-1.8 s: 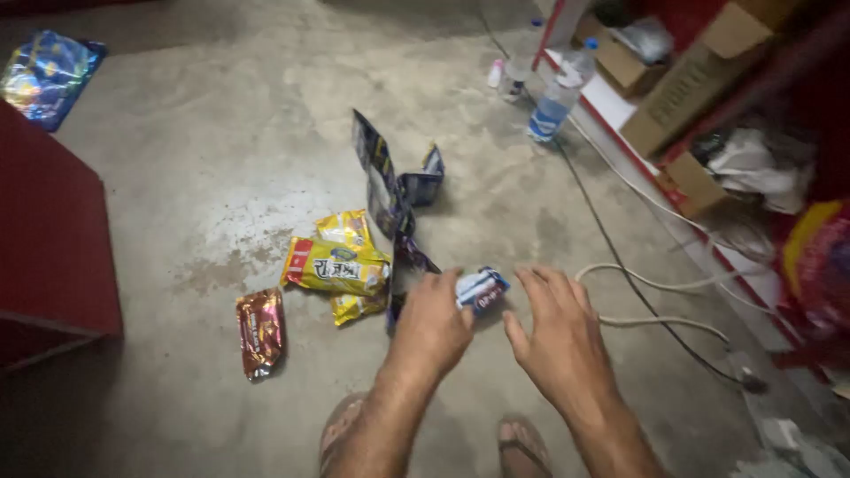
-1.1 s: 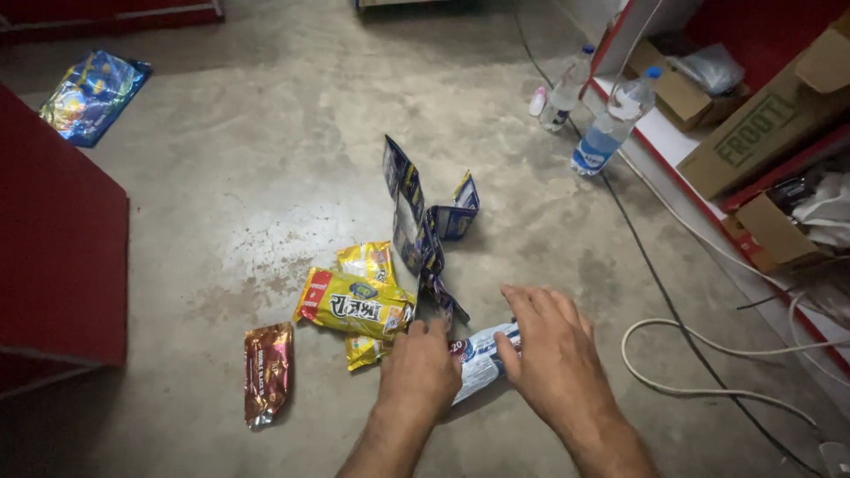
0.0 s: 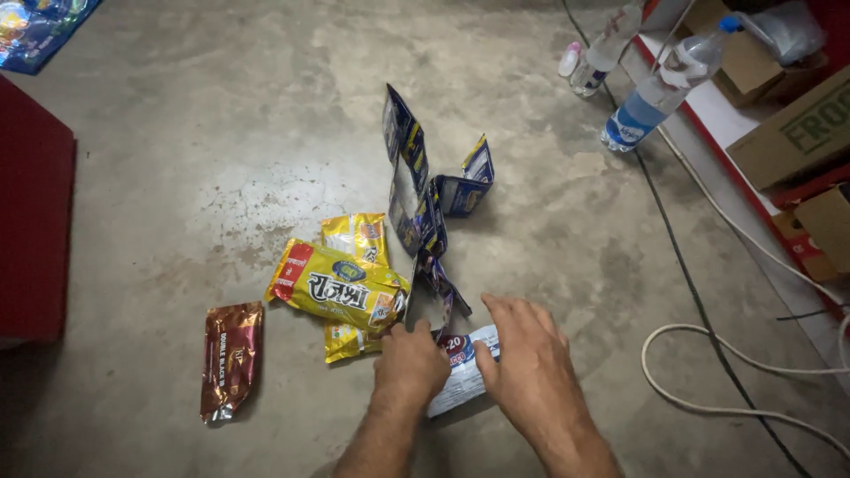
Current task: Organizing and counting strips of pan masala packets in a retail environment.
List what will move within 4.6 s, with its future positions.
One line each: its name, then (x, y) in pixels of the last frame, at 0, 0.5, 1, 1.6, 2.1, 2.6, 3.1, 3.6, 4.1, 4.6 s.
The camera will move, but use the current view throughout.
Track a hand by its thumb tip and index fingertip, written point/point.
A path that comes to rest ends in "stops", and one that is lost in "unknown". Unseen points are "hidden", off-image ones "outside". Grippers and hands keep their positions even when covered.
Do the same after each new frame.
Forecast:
blue Lahar pan masala packet strip: (422, 219) (427, 228) (427, 228) (484, 225) (647, 267) (804, 415) (699, 316) outside (723, 369) (716, 380)
left hand: (439, 353)/(423, 331) (419, 373)/(414, 363) (436, 323)/(445, 314) (557, 286)/(562, 262) (736, 275)/(736, 231) (723, 344)/(696, 318) (641, 280)/(644, 278) (833, 340)/(834, 313) (671, 316)/(663, 299) (686, 322)/(675, 303)
right hand: (479, 346)/(487, 288) (488, 345)/(495, 285) (488, 341)/(495, 285) (553, 326)/(556, 295) (754, 299)/(769, 271) outside (725, 320)/(733, 270) outside (799, 336)/(726, 311) (764, 347)/(725, 312)

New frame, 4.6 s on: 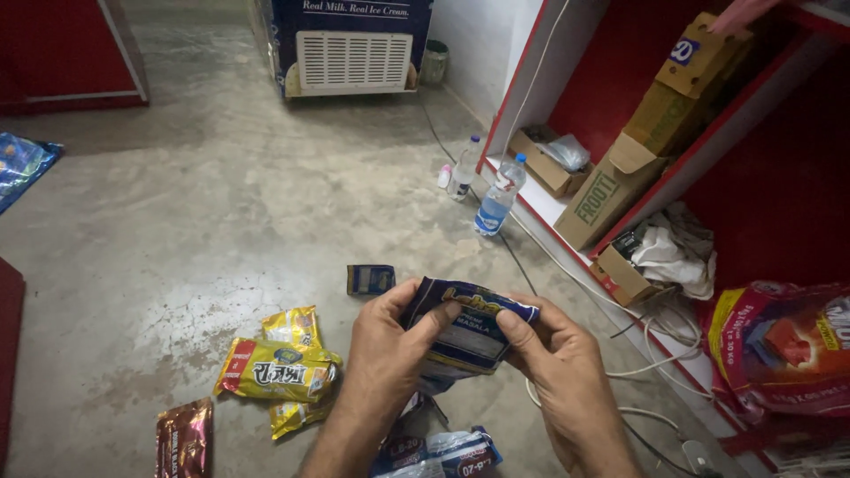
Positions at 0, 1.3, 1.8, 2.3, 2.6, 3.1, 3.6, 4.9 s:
blue Lahar pan masala packet strip: (467, 332) (456, 335) (454, 330) (445, 313) (426, 315) (390, 305) (380, 293) (398, 296)
left hand: (457, 307)/(457, 300) (449, 281)/(451, 293) (435, 273)/(443, 287) (432, 283)/(432, 278) (408, 281)/(415, 289) (375, 307)/(379, 305) (372, 290)/(375, 290) (391, 297)/(395, 287)
right hand: (505, 314)/(497, 302) (502, 304)/(492, 302) (494, 301)/(476, 297) (485, 296)/(472, 287) (459, 308)/(441, 303) (433, 283)/(417, 287) (413, 302)/(406, 292) (442, 282)/(424, 277)

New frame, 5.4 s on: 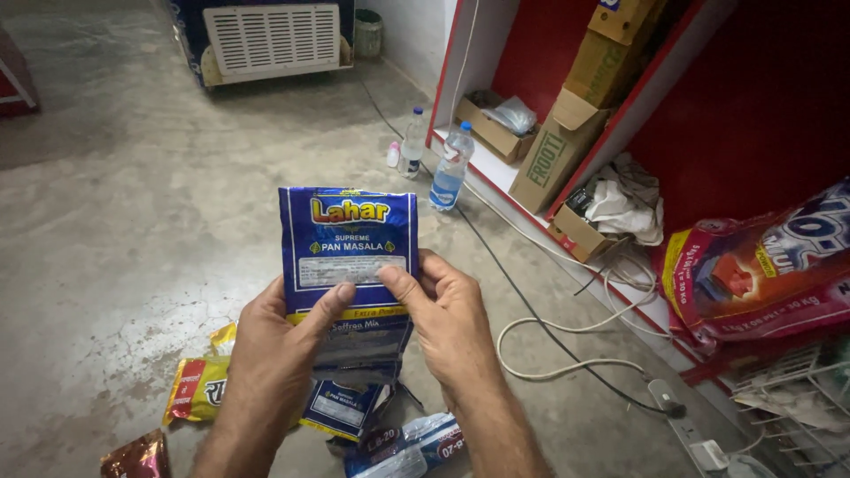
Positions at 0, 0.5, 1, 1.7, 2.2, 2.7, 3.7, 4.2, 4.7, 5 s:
blue Lahar pan masala packet strip: (351, 285) (334, 273) (343, 268) (388, 197) (475, 364) (605, 415) (464, 404) (457, 403) (427, 433) (406, 444)
left hand: (347, 291)/(348, 281) (329, 272)/(325, 259) (327, 267)/(331, 257) (354, 224)/(366, 221) (452, 414)/(457, 368) (583, 470)/(548, 397) (457, 431)/(440, 388) (456, 434)/(433, 392) (424, 402)/(413, 385) (396, 388)/(394, 370)
right hand: (386, 270)/(378, 262) (376, 273)/(371, 259) (384, 282)/(378, 262) (451, 197)/(439, 158) (600, 346)/(578, 238) (804, 384)/(697, 286) (508, 424)/(517, 329) (488, 443)/(507, 347) (495, 389)/(475, 351) (497, 388)/(483, 326)

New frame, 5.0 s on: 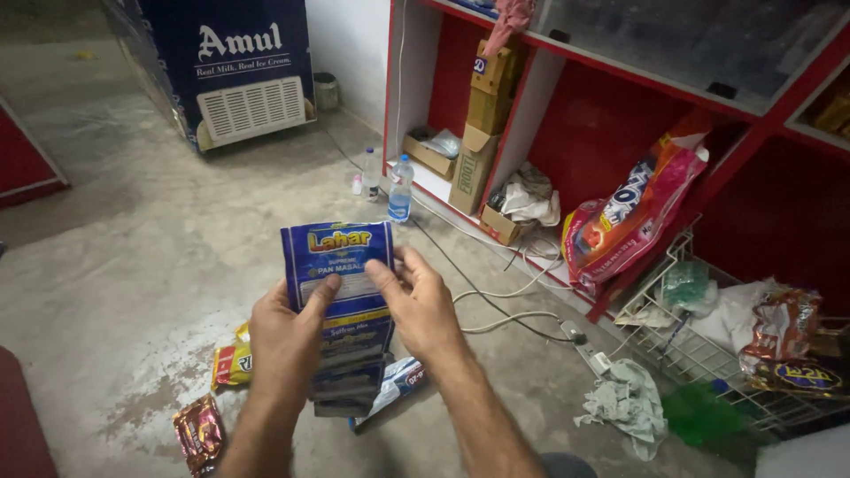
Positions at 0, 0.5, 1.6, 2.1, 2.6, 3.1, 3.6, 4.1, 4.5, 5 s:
blue Lahar pan masala packet strip: (343, 303) (351, 304) (357, 332) (358, 333) (372, 333) (380, 296) (410, 262) (413, 251) (408, 246) (382, 251)
left hand: (335, 279)/(336, 277) (338, 275)/(343, 278) (363, 288)/(364, 293) (366, 288)/(367, 286) (369, 278)/(368, 287) (366, 262)/(371, 267) (392, 261)/(403, 256) (411, 290)/(411, 276) (404, 286)/(401, 278) (378, 241)/(374, 233)
right hand: (373, 265)/(374, 250) (389, 246)/(389, 230) (386, 279)/(383, 280) (385, 289)/(381, 287) (400, 266)/(394, 266) (402, 265)/(392, 272) (437, 218)/(427, 219) (437, 203)/(432, 200) (435, 211)/(439, 202) (394, 264)/(393, 229)

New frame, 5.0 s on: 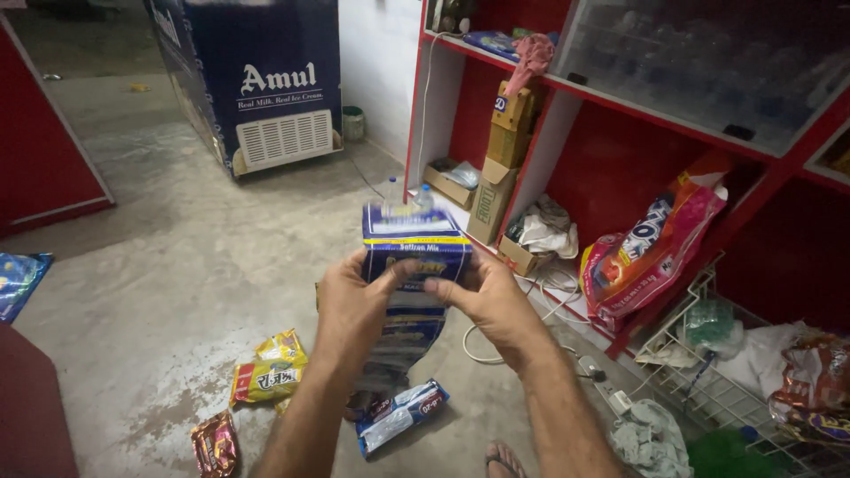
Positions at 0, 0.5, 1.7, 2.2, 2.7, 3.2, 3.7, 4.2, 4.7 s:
blue Lahar pan masala packet strip: (416, 272) (440, 271) (447, 251) (431, 277) (430, 243) (429, 250) (423, 257) (432, 280) (444, 286)
left hand: (412, 263)/(408, 256) (417, 259)/(421, 263) (441, 313)/(444, 306) (435, 284)/(438, 278) (432, 215)/(432, 207) (430, 203)/(427, 198) (415, 204)/(414, 209) (371, 209)/(431, 232) (441, 302)/(442, 289)
right hand: (427, 284)/(427, 253) (456, 254)/(449, 244) (470, 188)/(465, 186) (480, 218)/(442, 234) (420, 306)/(419, 273) (423, 305)/(420, 290) (428, 303)/(424, 286) (454, 249)/(447, 243) (466, 240)/(460, 240)

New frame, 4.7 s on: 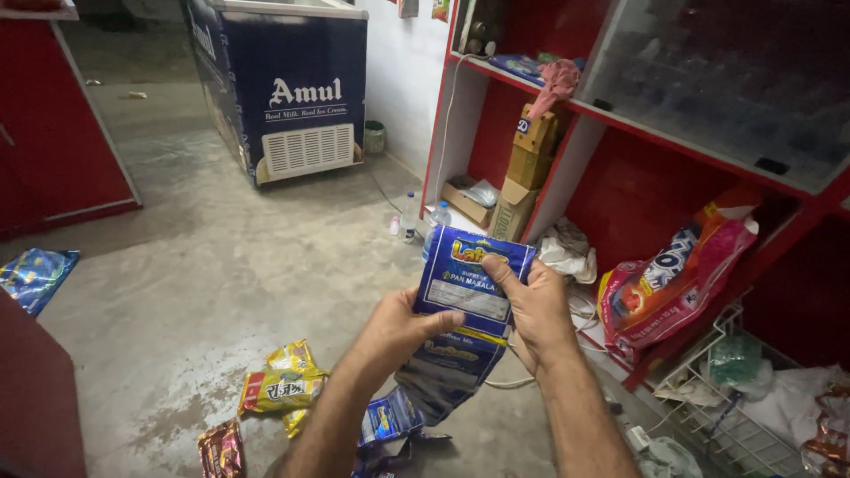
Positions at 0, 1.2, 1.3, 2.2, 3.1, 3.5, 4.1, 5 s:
blue Lahar pan masala packet strip: (465, 303) (473, 302) (474, 302) (441, 278) (456, 286) (478, 273) (469, 301) (447, 288)
left hand: (462, 319)/(462, 306) (461, 353)/(460, 340) (460, 353)/(461, 340) (454, 216)/(447, 210) (405, 223)/(446, 249) (460, 263)/(472, 291) (480, 295)/(481, 281) (460, 238)/(454, 230)
right hand: (489, 258)/(482, 258) (497, 246)/(496, 245) (502, 245)/(499, 245) (434, 336)/(429, 322) (473, 248)/(471, 244) (503, 212)/(502, 214) (521, 222)/(487, 240) (439, 343)/(438, 322)

